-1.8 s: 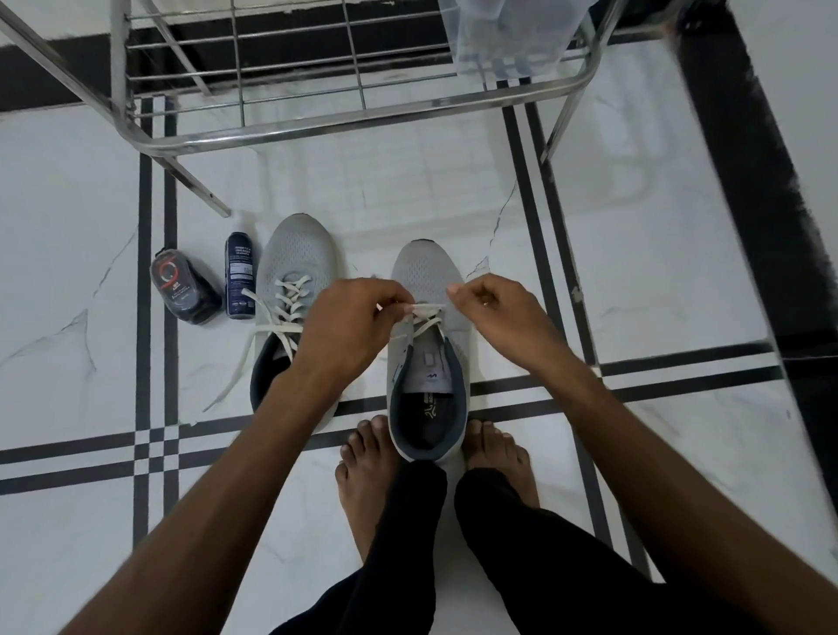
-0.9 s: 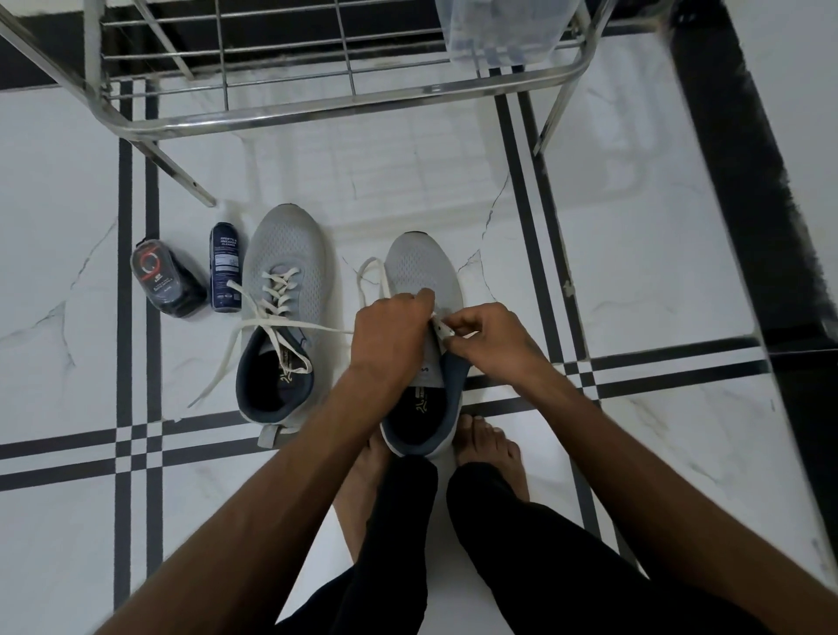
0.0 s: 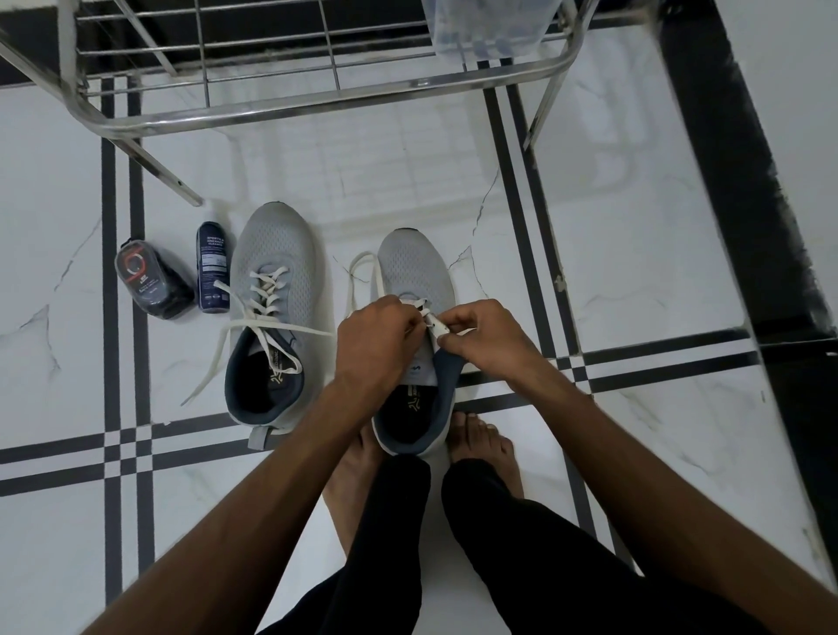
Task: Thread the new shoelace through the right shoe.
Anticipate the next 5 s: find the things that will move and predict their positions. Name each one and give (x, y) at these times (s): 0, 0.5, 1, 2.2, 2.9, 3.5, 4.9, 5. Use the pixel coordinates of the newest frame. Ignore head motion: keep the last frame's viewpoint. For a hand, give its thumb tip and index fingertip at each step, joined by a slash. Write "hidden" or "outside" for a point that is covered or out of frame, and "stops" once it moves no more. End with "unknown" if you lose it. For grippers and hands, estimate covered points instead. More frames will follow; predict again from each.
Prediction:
white shoelace: (423, 314) (421, 317) (410, 316) (413, 317) (453, 296) (411, 309) (403, 322) (408, 322)
left hand: (420, 315)/(413, 323) (423, 325)/(414, 303) (409, 342)/(380, 286) (398, 333)/(391, 318) (455, 311)/(467, 332) (407, 297)/(391, 303) (374, 334)/(379, 341) (355, 324)/(360, 335)
right hand: (441, 337)/(429, 321) (445, 323)/(441, 324) (456, 333)/(456, 289) (486, 354)/(482, 320) (471, 250)/(453, 238) (418, 312)/(407, 286) (414, 353)/(410, 318) (427, 352)/(434, 321)

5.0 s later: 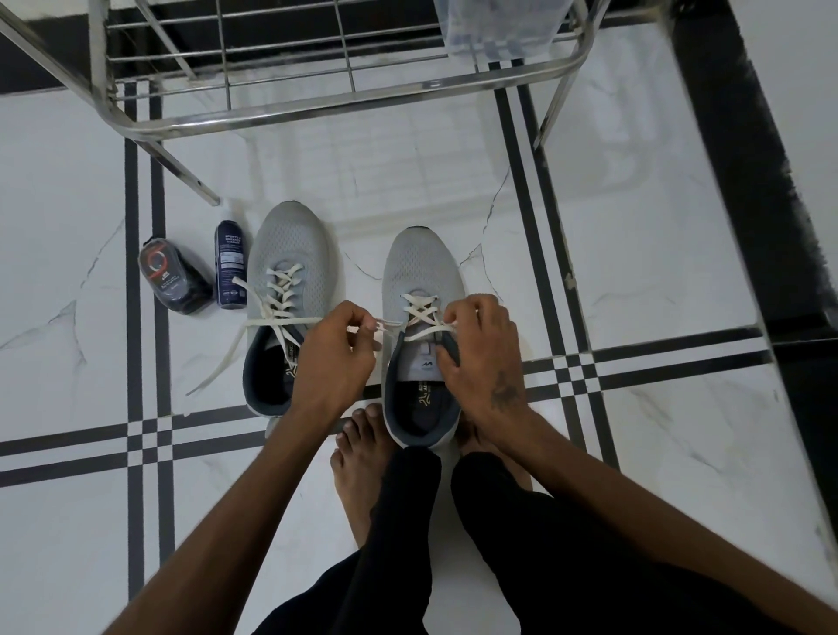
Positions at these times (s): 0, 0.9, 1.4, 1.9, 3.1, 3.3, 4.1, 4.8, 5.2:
white shoelace: (419, 318) (416, 319) (416, 316) (331, 321) (426, 323) (421, 311) (425, 313) stops
left hand: (368, 319)/(373, 330) (326, 355)/(327, 355) (340, 328)/(335, 299) (334, 236)/(348, 206) (423, 322)/(425, 322) (440, 364)/(433, 343) (426, 331)/(425, 330) (441, 341)/(441, 335) (442, 336)/(443, 336)
right hand: (438, 348)/(445, 317) (449, 334)/(460, 344) (440, 321)/(443, 319) (340, 341)/(332, 342) (443, 297)/(453, 311) (453, 317)/(447, 324) (461, 350)/(451, 339) stops

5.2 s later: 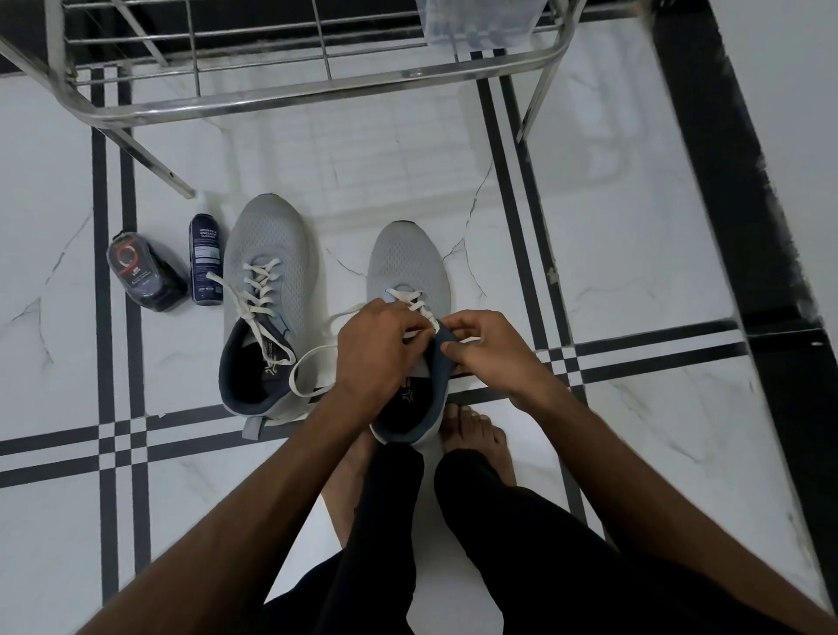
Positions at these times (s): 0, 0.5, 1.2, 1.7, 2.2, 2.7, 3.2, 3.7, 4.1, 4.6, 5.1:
white shoelace: (411, 304) (406, 305) (404, 312) (407, 314) (408, 314) (407, 321) (403, 333) (406, 312) stops
left hand: (425, 332)/(425, 331) (410, 341)/(417, 318) (401, 343)/(386, 309) (393, 340)/(380, 329) (397, 350)/(383, 342) (371, 342)/(382, 356) (402, 345)/(401, 338) (366, 365)/(378, 344) (364, 364)/(375, 345) (363, 364)/(374, 349) (359, 352)/(369, 346)
right hand: (445, 341)/(434, 328) (433, 334)/(430, 333) (430, 339)/(422, 327) (449, 349)/(447, 313) (497, 384)/(504, 393) (486, 290)/(473, 296) (393, 368)/(379, 305) (395, 347)/(392, 352) (386, 349)/(390, 358) (383, 349)/(383, 352) (382, 342)/(387, 353)

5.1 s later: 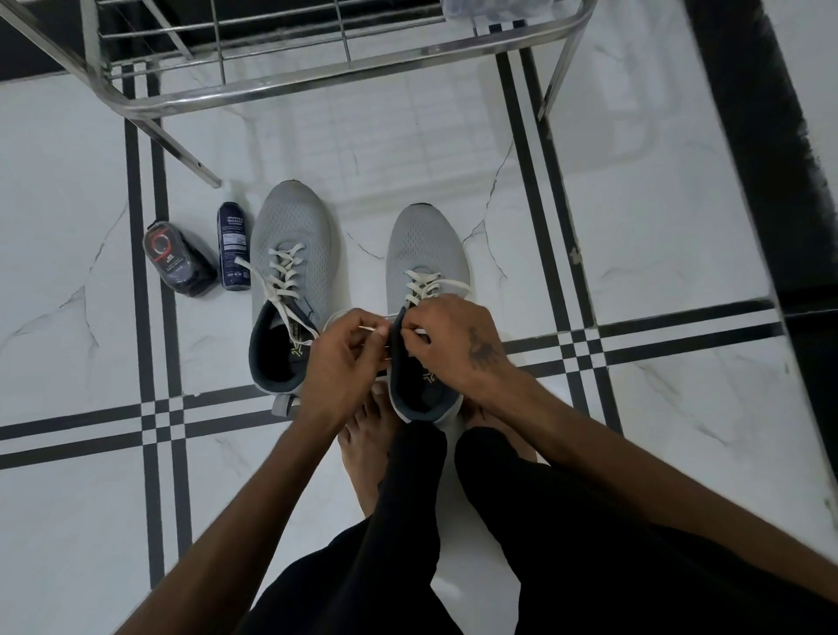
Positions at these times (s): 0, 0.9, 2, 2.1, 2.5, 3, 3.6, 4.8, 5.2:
white shoelace: (424, 291) (424, 296) (416, 305) (416, 304) (413, 298) (395, 296) (422, 288) stops
left hand: (381, 332)/(391, 327) (399, 328)/(403, 325) (306, 355)/(304, 361) (319, 332)/(320, 319) (360, 281)/(354, 273) (374, 251)/(375, 222) (432, 347)/(445, 295) (434, 330)/(423, 342) (439, 332)/(428, 345)
right hand: (403, 322)/(408, 333) (424, 352)/(445, 315) (447, 363)/(455, 332) (439, 359)/(454, 332) (426, 318)/(416, 310) (380, 321)/(384, 286) (440, 337)/(442, 322) (459, 332)/(449, 321) (460, 335)/(451, 322)

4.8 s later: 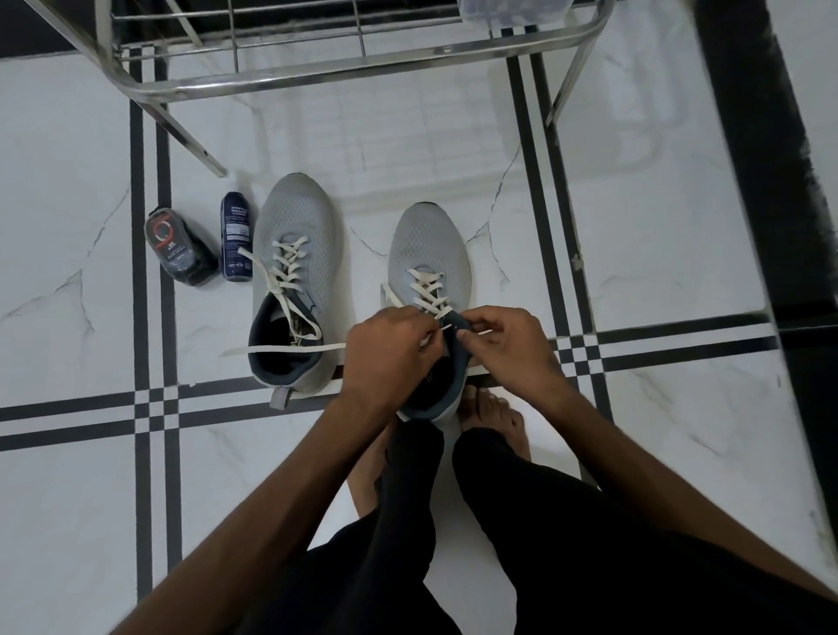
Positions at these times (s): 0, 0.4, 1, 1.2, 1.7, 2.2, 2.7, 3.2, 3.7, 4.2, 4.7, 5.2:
left hand: (436, 329)/(424, 341) (441, 331)/(429, 344) (445, 323)/(439, 329) (424, 347)/(406, 290) (425, 345)/(383, 324) (419, 349)/(401, 337) (416, 309)/(391, 324) (414, 226)/(427, 205) (437, 293)/(437, 292) (432, 295)/(432, 283) (291, 277)/(289, 289) (390, 333)/(408, 287)
right hand: (461, 333)/(451, 321) (461, 335)/(453, 321) (468, 322)/(458, 321) (487, 317)/(484, 319) (442, 343)/(436, 300) (532, 336)/(535, 342) (474, 284)/(462, 301) (464, 279)/(450, 274) (459, 282)/(471, 283) (455, 267)/(436, 271) (506, 297)/(500, 296) (451, 328)/(445, 322)

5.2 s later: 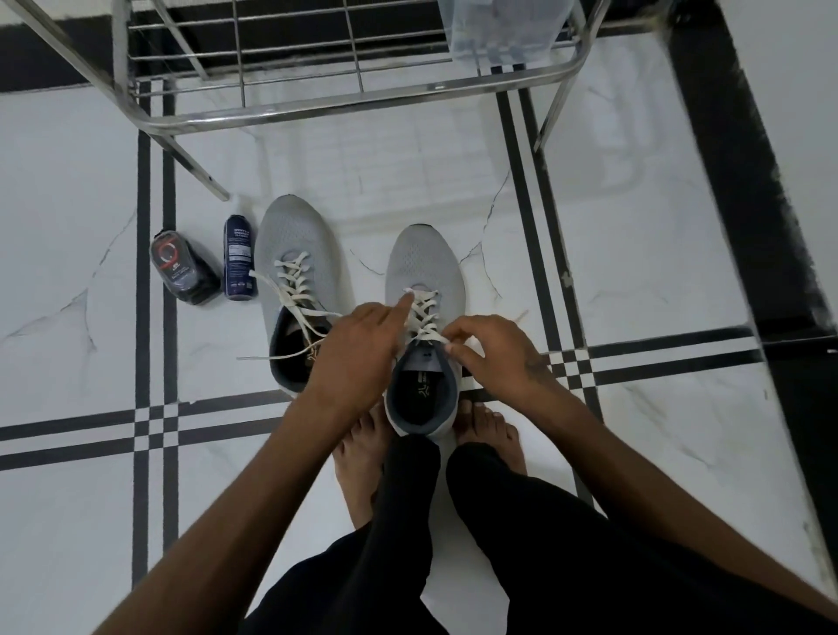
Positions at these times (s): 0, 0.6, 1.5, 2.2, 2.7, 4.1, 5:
grey knit sneaker: (423, 331) (423, 331) (435, 313) (433, 327) stops
white shoelace: (423, 322) (424, 322) (434, 304) (433, 315) stops
left hand: (387, 349)/(405, 305) (379, 334)/(379, 336) (408, 318)/(408, 334) (399, 323)/(403, 338) (418, 295)/(417, 319) (429, 308)/(413, 283) (368, 302)/(381, 296)
right hand: (446, 344)/(440, 338) (463, 329)/(464, 333) (459, 317)/(458, 325) (461, 329)/(458, 337) (465, 290)/(457, 307) (441, 308)/(440, 299) (472, 309)/(480, 314)

